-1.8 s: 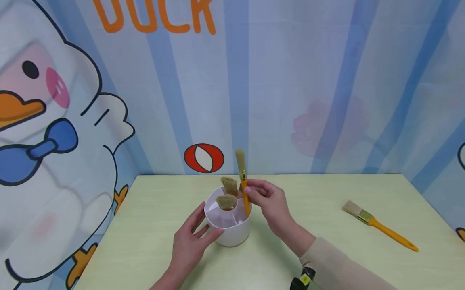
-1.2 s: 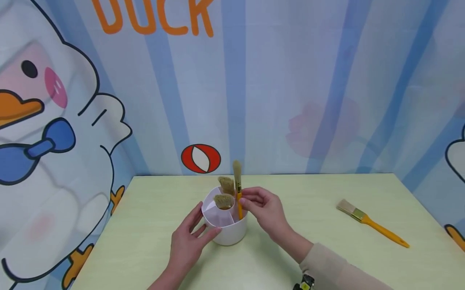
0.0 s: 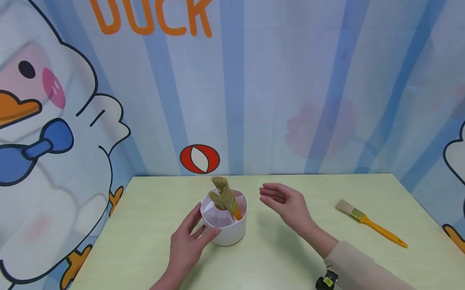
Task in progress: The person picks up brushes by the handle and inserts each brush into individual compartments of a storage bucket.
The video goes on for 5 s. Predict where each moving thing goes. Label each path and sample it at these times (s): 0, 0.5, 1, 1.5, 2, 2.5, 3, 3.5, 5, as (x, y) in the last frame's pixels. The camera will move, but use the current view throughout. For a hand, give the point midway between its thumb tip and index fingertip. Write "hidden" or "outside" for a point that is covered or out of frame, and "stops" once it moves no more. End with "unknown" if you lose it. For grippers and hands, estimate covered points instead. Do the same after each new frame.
yellow-handled paintbrush: (368, 222) (368, 222) (368, 222) (368, 222) (368, 222) (368, 222) (368, 222) (364, 217) (337, 219)
right hand: (259, 189) (268, 193) (277, 197) (286, 200) (294, 205) (313, 206) (332, 206) (342, 211) (316, 212)

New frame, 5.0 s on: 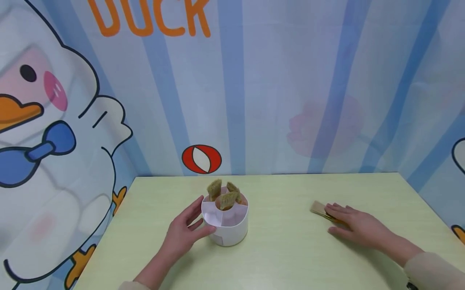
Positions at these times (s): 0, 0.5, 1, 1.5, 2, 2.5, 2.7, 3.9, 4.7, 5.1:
yellow-handled paintbrush: (339, 221) (324, 222) (313, 223) (316, 222) (316, 222) (311, 223) (308, 224) (266, 212) (244, 200) (236, 197)
right hand: (319, 212) (307, 216) (297, 218) (308, 212) (307, 215) (303, 217) (301, 217) (262, 205) (246, 194) (239, 189)

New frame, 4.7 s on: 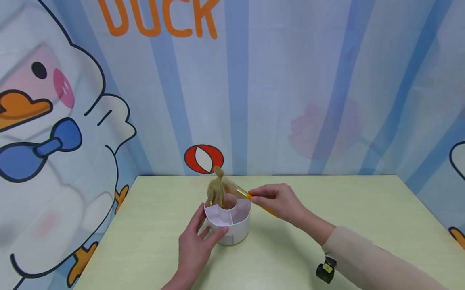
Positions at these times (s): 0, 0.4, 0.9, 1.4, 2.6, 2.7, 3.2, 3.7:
yellow-handled paintbrush: (250, 197) (244, 194) (242, 178) (242, 180) (246, 196) (246, 196) (251, 199) (251, 200)
right hand: (248, 194) (242, 188) (242, 176) (241, 177) (246, 195) (246, 195) (250, 198) (253, 198)

